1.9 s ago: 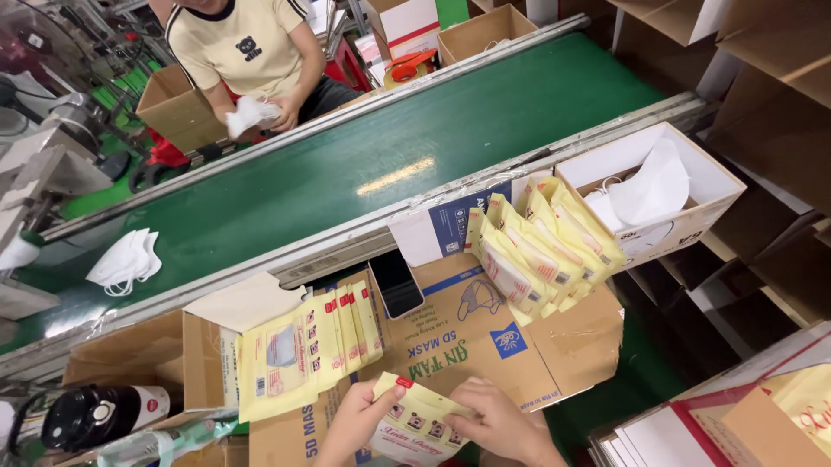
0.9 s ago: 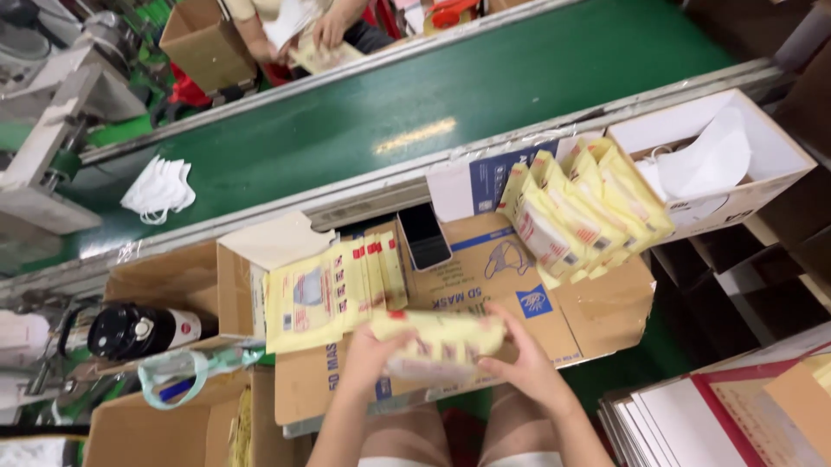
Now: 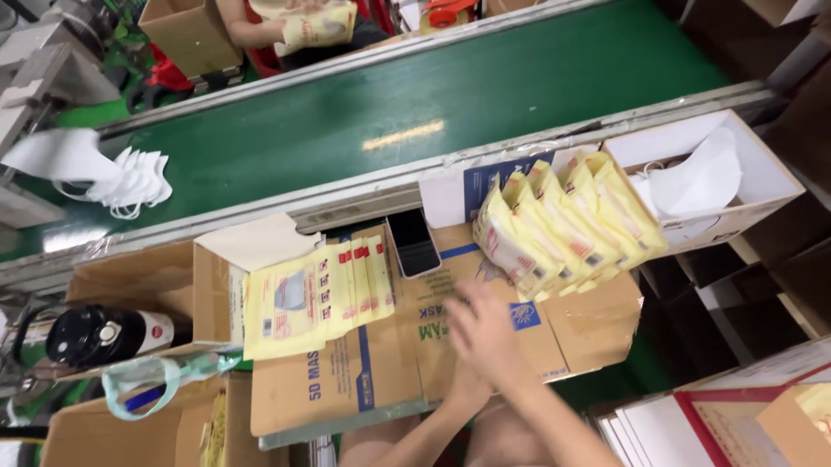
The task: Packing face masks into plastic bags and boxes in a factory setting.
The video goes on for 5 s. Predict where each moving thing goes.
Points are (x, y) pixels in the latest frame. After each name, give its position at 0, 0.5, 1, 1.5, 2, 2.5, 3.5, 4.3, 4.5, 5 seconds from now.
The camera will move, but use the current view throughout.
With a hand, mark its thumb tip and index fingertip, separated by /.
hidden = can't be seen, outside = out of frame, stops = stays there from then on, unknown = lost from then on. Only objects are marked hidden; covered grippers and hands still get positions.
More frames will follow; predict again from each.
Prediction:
stack of white face masks: (132, 182) (132, 182) (132, 182) (253, 153) (365, 208) (455, 313) (467, 328) (457, 342) (468, 335) (487, 350)
yellow mask pouch: hidden hidden hidden hidden hidden hidden (311, 299) (409, 284) (396, 293) (434, 316)
left hand: (501, 361)/(495, 334) (501, 363)/(498, 348) (484, 331)/(483, 328) (286, 178)/(220, 149) (403, 238)/(410, 209) (475, 374)/(461, 292) (410, 327)/(391, 303) (419, 333)/(415, 329) (419, 332)/(418, 321) (460, 364)/(453, 351)
right hand: (453, 325)/(450, 301) (458, 351)/(464, 344) (430, 395)/(433, 373) (448, 371)/(445, 365) (451, 322)/(472, 271) (482, 351)/(495, 309) (488, 334)/(496, 317) (459, 335)/(465, 322) (476, 338)/(483, 316) (482, 335)/(496, 316)

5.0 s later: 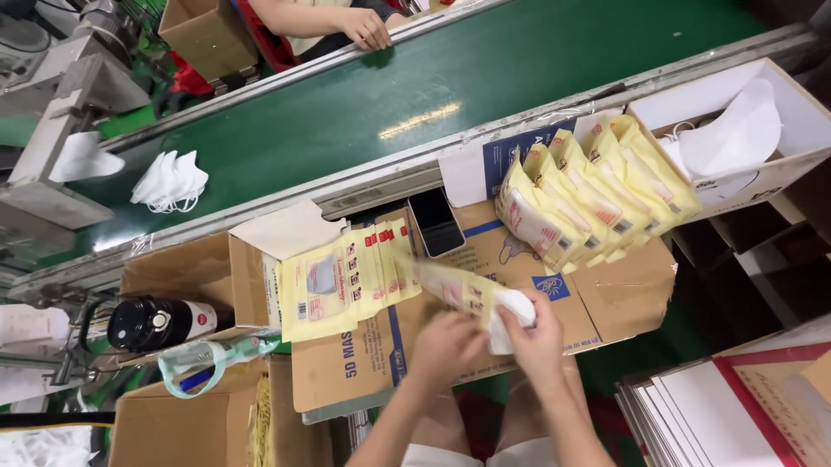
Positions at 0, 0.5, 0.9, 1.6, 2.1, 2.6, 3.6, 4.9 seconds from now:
stack of white face masks: (509, 318) (482, 344) hidden hidden hidden hidden hidden hidden
yellow mask pouch: (457, 292) (424, 330) (443, 359) (450, 372) (456, 313) (514, 208) hidden hidden
bunch of filled yellow mask pouches: (608, 188) (608, 188) (608, 188) (608, 188) (608, 188) (590, 196) (627, 202) outside
red and white printed carton: (786, 396) (786, 396) (786, 396) (786, 396) (786, 396) (786, 396) (786, 396) outside
left hand: (484, 338)/(476, 326) (466, 351)/(462, 334) (449, 337)/(452, 326) (454, 348)/(450, 340) (445, 299)/(444, 283) (573, 211)/(502, 206) (621, 242)/(627, 193) outside
right hand: (504, 309)/(517, 291) (478, 365)/(475, 304) (491, 365)/(479, 353) (482, 361)/(479, 359) (540, 310)/(538, 293) (577, 225)/(624, 180) outside outside

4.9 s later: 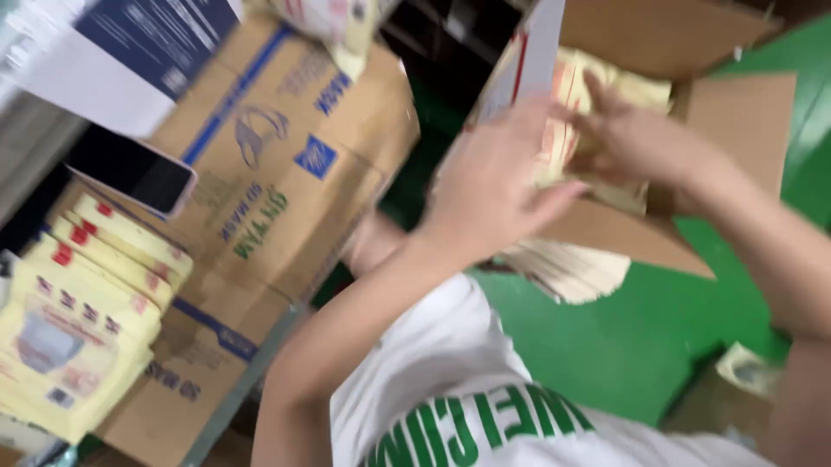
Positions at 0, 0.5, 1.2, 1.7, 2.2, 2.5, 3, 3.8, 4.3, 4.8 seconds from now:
bunch of filled yellow mask pouches: (597, 123) (594, 103) hidden hidden hidden hidden hidden hidden hidden hidden
red and white printed carton: (623, 143) (583, 103) (590, 117) (587, 124) (581, 153) (571, 158) (575, 110) hidden hidden hidden
orange tape dispenser: hidden hidden (653, 36) (766, 16) (615, 95) (628, 115) (721, 143) (814, 126) stops
left hand: (600, 201)/(587, 148) (527, 267)/(515, 197) (535, 120)/(525, 45) (526, 94)/(531, 64) (490, 89)/(502, 68) (466, 83)/(471, 100) (457, 89)/(444, 85) (806, 317)/outside (601, 216)/(672, 150) (655, 80)/outside
right hand: (593, 179)/(551, 124) (744, 54)/outside (676, 93)/(681, 71) (772, 31)/(788, 21) (728, 88)/(686, 83) (754, 105)/(727, 105) (681, 159)/(715, 146) unknown

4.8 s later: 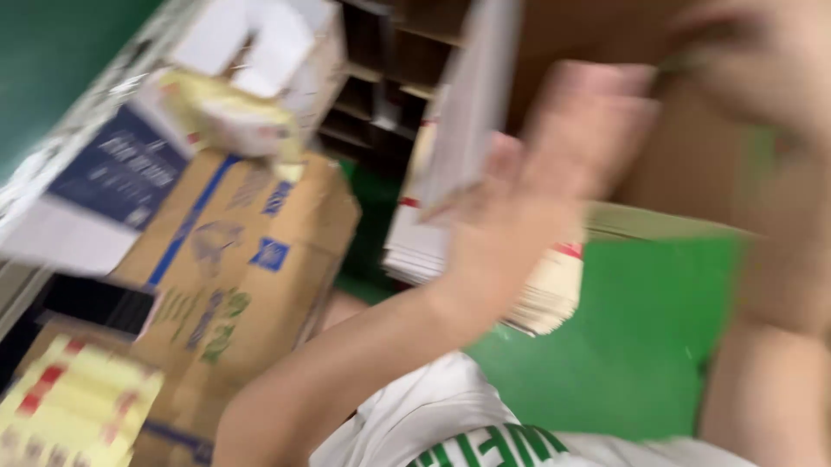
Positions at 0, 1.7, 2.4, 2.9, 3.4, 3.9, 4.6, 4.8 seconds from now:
red and white printed carton: (610, 117) (474, 185) stops
stack of white face masks: hidden hidden hidden outside outside outside (272, 270) (294, 286)
left hand: (544, 175)/(594, 120) (324, 324)/(308, 305) (328, 331)/(313, 318) (323, 325)/(307, 310) (210, 359)/(180, 343) outside (264, 317)/(159, 299) (297, 320)/(220, 287)
right hand: (687, 67)/(684, 6) (332, 305)/(325, 289) (308, 295)/(309, 292) (299, 290)/(302, 286) (286, 300)/(288, 297) (277, 293)/(278, 290) (283, 283)/(263, 254) (297, 306)/(265, 248)

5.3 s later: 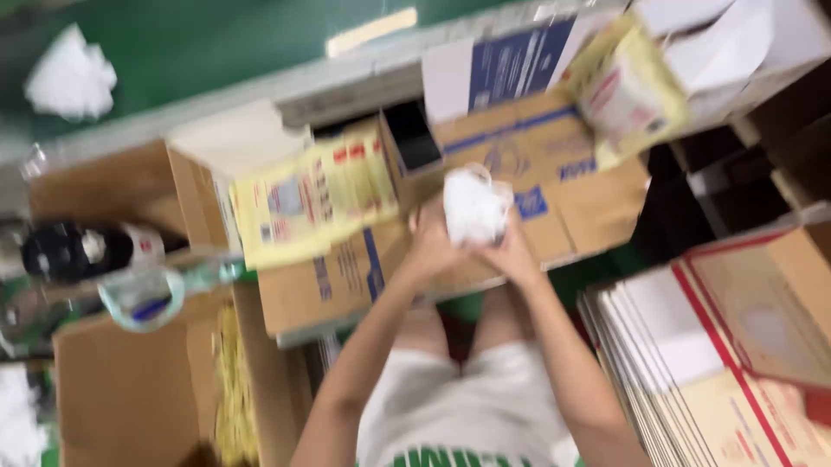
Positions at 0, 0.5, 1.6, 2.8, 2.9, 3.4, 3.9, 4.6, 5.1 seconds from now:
stack of white face masks: (475, 208) (487, 201) (496, 206) hidden hidden hidden hidden hidden hidden
yellow mask pouch: hidden (319, 188) (455, 168) (461, 248) (454, 229) (459, 250) (486, 221) (364, 256) (318, 354)
yellow mask pouch: hidden hidden (363, 200) (410, 182) (388, 201) (579, 179) (692, 124) (685, 121) (309, 190)
left hand: (475, 232)/(448, 182) (382, 197)/(375, 188) (459, 233)/(462, 225) (472, 211)/(469, 206) (459, 197)/(461, 202) (482, 218)/(481, 212) (469, 195)/(469, 194) (317, 259)/(319, 247) (265, 359)/(269, 348)
right hand: (468, 243)/(501, 184) (483, 219)/(491, 199) (502, 228)/(517, 203) (522, 238)/(508, 229) (524, 239)/(516, 220) (510, 239)/(506, 200) (610, 154)/(644, 114) (705, 106)/(713, 90) (348, 148)/(345, 156)

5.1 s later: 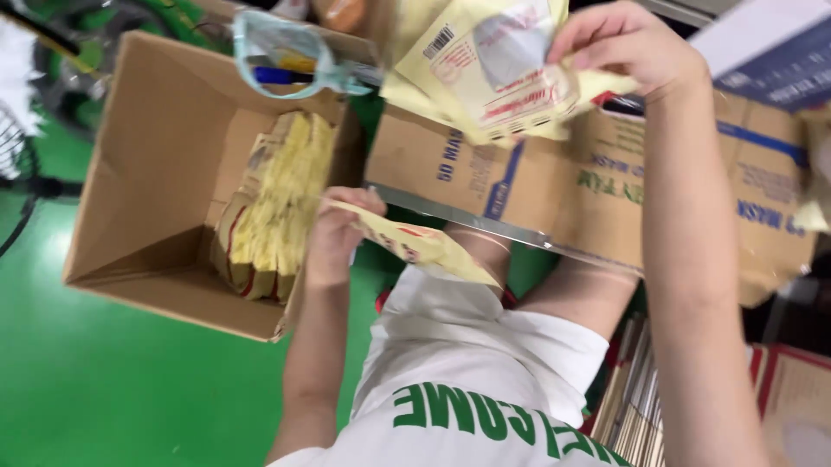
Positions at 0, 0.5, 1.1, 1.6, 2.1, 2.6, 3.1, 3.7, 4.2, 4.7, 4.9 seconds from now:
yellow mask pouch: (409, 241) (433, 229) (438, 179) (818, 163) (824, 133) (823, 156) stops
yellow mask pouch: (500, 65) (479, 92) (461, 53) stops
stack of white face masks: hidden hidden hidden hidden hidden hidden hidden hidden hidden outside (792, 126)
left hand: (348, 215)/(356, 205) (379, 200)/(386, 194) (383, 164)/(393, 155) (551, 206)/(556, 195) (543, 209)/(547, 204) (555, 212)/(559, 206) stops
right hand: (584, 45)/(570, 52) (469, 112)/(454, 79) (501, 204)/(483, 150) outside (795, 172)/outside (597, 198)/(598, 193) (595, 203)/(596, 197) (595, 203)/(596, 197) (597, 199)/(599, 193) (605, 184)/(612, 172) (619, 179)/(694, 151)

